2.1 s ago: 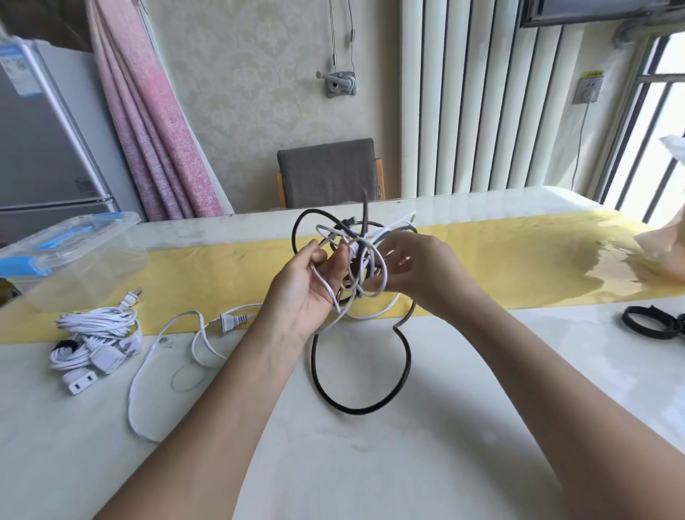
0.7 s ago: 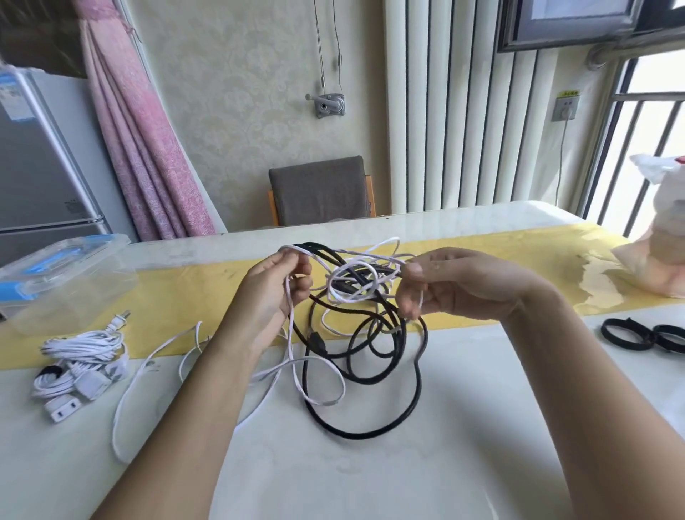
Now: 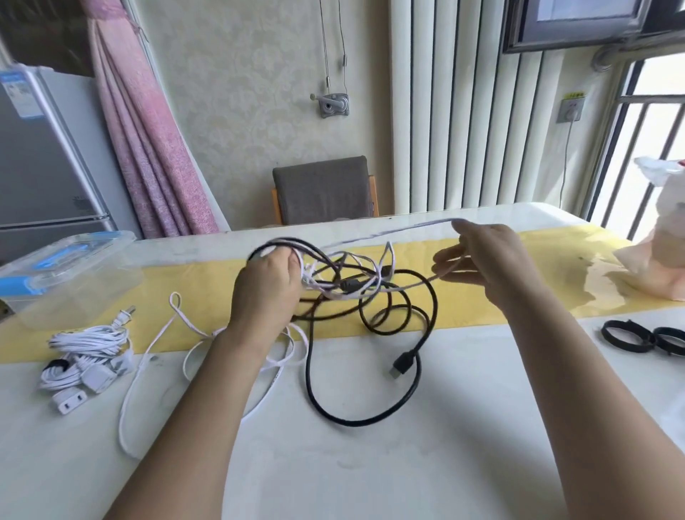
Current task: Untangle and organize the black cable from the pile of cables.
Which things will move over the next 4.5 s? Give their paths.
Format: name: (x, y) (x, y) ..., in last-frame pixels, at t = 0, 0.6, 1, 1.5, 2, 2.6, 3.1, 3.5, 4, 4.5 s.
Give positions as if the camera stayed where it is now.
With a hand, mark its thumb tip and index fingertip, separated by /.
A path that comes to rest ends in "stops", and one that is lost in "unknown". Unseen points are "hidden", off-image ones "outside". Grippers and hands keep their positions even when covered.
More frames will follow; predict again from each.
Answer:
tangled black and white cables: (353, 295) (362, 296) (399, 294) (421, 296) (420, 296) (405, 310) (415, 313) (396, 270) (405, 322) (381, 309)
left hand: (287, 251)/(287, 276) (215, 231)/(231, 246) (206, 237)/(219, 253) (345, 299)/(338, 315) (378, 307)/(381, 283) (372, 301)/(361, 292) (327, 262)/(320, 275) (306, 239)/(313, 249) (444, 342)/(409, 285) (371, 282)/(374, 278)
right hand: (453, 227)/(448, 244) (436, 213)/(440, 249) (466, 194)/(459, 235) (481, 204)/(476, 221) (479, 202)/(471, 224) (398, 218)/(420, 251) (492, 339)/(484, 345) (459, 227)/(455, 251) (391, 258)/(406, 289) (381, 273)/(387, 276)

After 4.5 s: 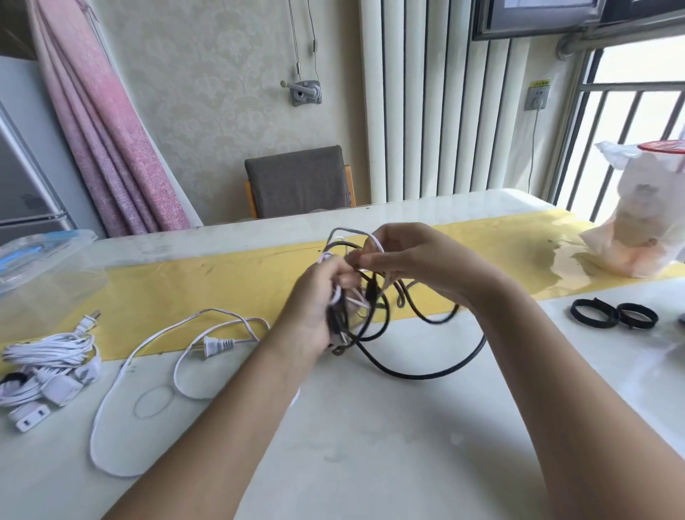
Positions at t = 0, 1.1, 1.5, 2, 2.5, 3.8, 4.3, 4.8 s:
tangled black and white cables: (362, 300) (306, 288) (316, 289) (326, 295) (321, 274) (374, 279) (358, 266) (399, 304)
left hand: (350, 273)/(353, 269) (324, 297)/(334, 277) (356, 286)/(345, 291) (302, 307)/(316, 293) (245, 273)/(261, 241) (376, 306)/(377, 278) (298, 257)/(289, 246) (357, 260)/(374, 265)
right hand: (360, 264)/(366, 266) (325, 305)/(321, 292) (348, 279)/(336, 275) (410, 245)/(396, 233) (410, 255)/(415, 249) (382, 222)/(389, 262) (473, 186)/(462, 207) (445, 226)/(423, 181)

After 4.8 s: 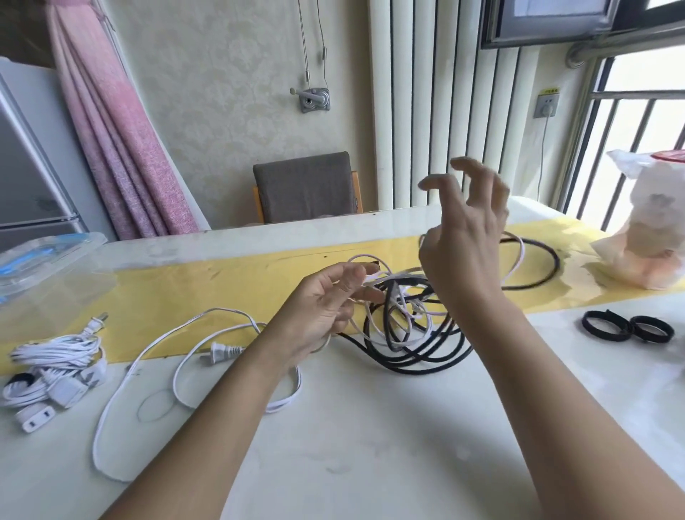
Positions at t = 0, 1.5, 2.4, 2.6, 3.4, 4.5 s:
tangled black and white cables: (405, 313) (384, 323) (413, 303) (414, 297) (374, 268) (340, 259)
left hand: (363, 268)/(379, 273) (356, 286)/(351, 293) (357, 264)/(368, 248) (384, 276)/(400, 274) (343, 227)/(362, 231) (317, 258)/(332, 259)
right hand: (452, 235)/(430, 189) (366, 296)/(377, 292) (416, 254)/(415, 267) (406, 254)/(424, 267) (378, 245)/(382, 263) (369, 291)/(366, 300)

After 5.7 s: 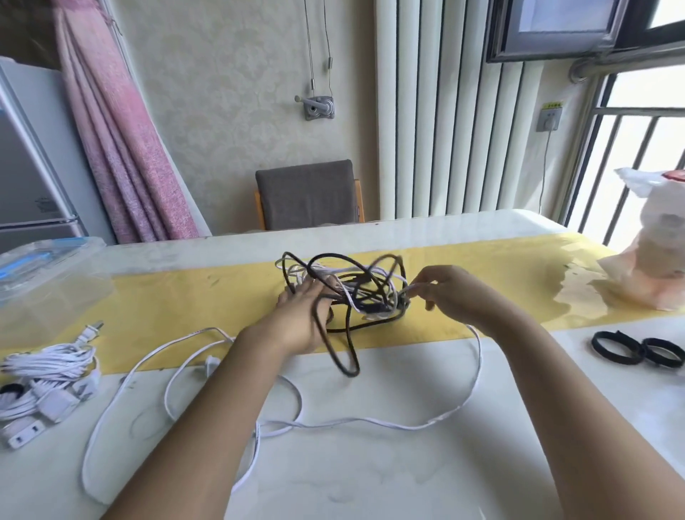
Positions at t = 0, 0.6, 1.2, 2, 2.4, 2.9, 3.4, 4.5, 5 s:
tangled black and white cables: (348, 292) (341, 295) (323, 270) (377, 289) (367, 290) (366, 290) (365, 292) (351, 300) (361, 300)
left hand: (315, 313)/(337, 276) (389, 291)/(359, 332) (310, 266)/(320, 262) (356, 302)/(374, 275) (356, 294)/(356, 268) (333, 285)/(358, 248) (364, 276)/(367, 293) (326, 284)/(322, 232) (382, 280)/(364, 289)
right hand: (409, 286)/(408, 297) (393, 307)/(398, 324) (355, 283)/(348, 298) (368, 319)/(352, 317) (377, 302)/(396, 314) (379, 297)/(373, 312) (360, 290)/(397, 303) (361, 306)/(360, 309) (386, 296)/(394, 281)

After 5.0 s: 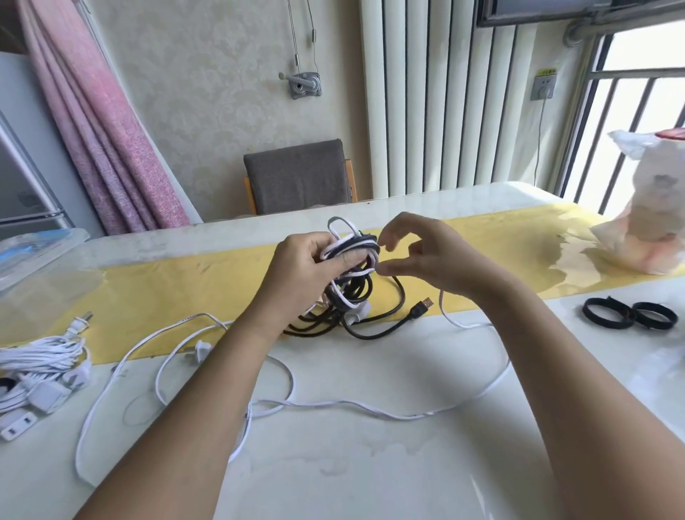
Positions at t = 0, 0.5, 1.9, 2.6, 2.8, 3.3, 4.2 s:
tangled black and white cables: (348, 277) (318, 280) (354, 256) (392, 256) (376, 254) (354, 274) (412, 245)
left hand: (368, 255)/(351, 266) (305, 255)/(303, 251) (346, 243)/(326, 227) (357, 265)/(313, 254) (343, 271)/(359, 286) (331, 256)/(347, 259) (355, 285)/(363, 299)
right hand: (374, 271)/(381, 255) (352, 286)/(353, 297) (369, 259)/(367, 282) (425, 234)/(409, 229) (395, 234)/(383, 223) (384, 254)/(382, 238) (457, 243)/(449, 211)

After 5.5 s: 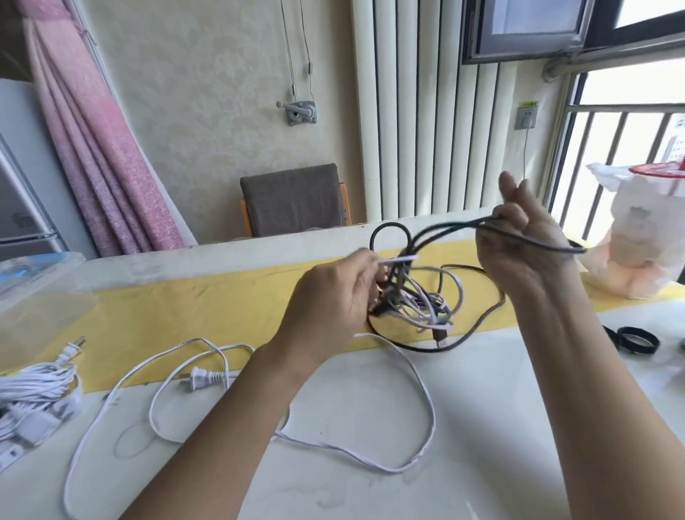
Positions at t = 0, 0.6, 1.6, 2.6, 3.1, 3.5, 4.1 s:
tangled black and white cables: (417, 289) (387, 302) (439, 221) (336, 278) (365, 287) (360, 290) (423, 289)
left hand: (371, 262)/(378, 278) (366, 285)/(369, 294) (335, 298)/(345, 321) (334, 266)/(335, 275) (296, 278)/(298, 272) (328, 270)/(337, 263) (283, 252)/(289, 248)
right hand: (514, 182)/(498, 180) (398, 280)/(350, 237) (456, 225)/(455, 231) (359, 291)/(342, 268) (517, 269)/(522, 273) (354, 280)/(373, 276) (487, 272)/(475, 283)

